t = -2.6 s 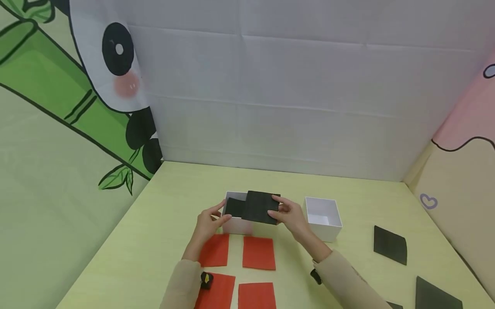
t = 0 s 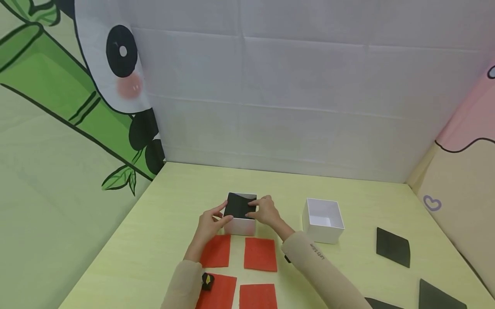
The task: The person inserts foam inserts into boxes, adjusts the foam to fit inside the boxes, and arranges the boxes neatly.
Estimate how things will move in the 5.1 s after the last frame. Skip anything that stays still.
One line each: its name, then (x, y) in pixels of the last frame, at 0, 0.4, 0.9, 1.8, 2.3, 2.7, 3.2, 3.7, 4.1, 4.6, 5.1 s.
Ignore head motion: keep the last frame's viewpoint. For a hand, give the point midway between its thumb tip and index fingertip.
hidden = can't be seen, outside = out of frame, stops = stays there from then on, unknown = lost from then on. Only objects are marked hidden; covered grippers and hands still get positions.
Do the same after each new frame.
right hand: (240, 209) (230, 209) (227, 217) (231, 222) (238, 217) (248, 218) (259, 223) (274, 235) (286, 247) (305, 258) (326, 268)

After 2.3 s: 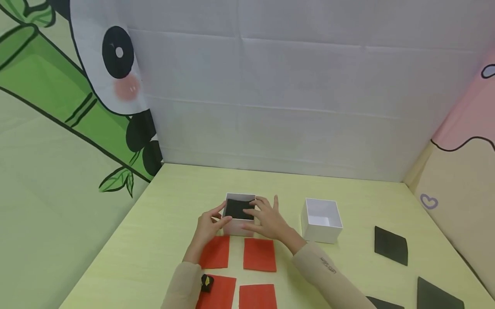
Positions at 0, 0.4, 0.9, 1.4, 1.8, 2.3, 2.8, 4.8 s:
right hand: (236, 218) (247, 218) (258, 223) (272, 235) (285, 246) (304, 257) (325, 267) unknown

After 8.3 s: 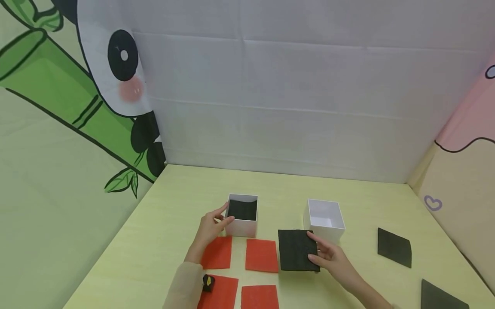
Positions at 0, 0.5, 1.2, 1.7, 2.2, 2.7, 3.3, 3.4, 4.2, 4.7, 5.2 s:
black foam square: (299, 250) (284, 233) (269, 213) (260, 201) (250, 201) (244, 204) (243, 206) stops
right hand: (300, 243) (286, 227) (271, 209) (261, 198) (253, 195) (245, 198) (241, 205) (239, 207) (237, 219) stops

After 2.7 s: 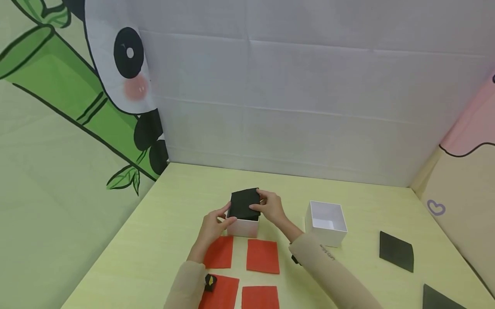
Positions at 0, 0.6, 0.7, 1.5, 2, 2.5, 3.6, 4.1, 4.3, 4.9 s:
right hand: (247, 198) (242, 205) (240, 207) (238, 219) (238, 219) (239, 219) (250, 219) (266, 227) (272, 232) (290, 244)

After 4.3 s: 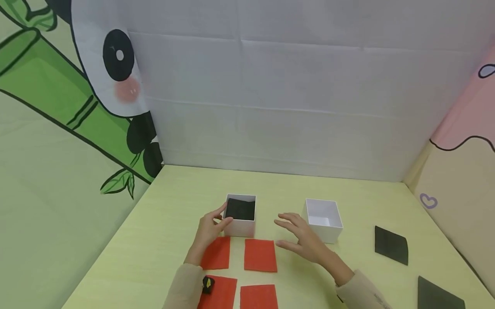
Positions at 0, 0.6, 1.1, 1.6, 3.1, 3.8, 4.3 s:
right hand: (268, 231) (287, 243) (308, 248) (331, 247) (362, 233) (374, 240) (376, 242)

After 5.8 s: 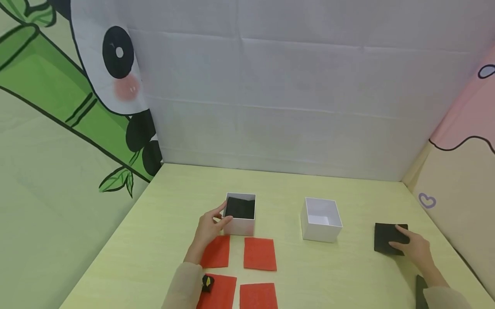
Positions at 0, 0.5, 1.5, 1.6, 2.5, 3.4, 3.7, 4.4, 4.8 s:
black foam square: (391, 239) (394, 241) (387, 255) (384, 257) (354, 266) (315, 260) (305, 253) (280, 235) (269, 222)
right hand: (384, 234) (389, 234) (383, 245) (380, 247) (350, 257) (309, 249) (300, 241) (280, 227) (272, 217)

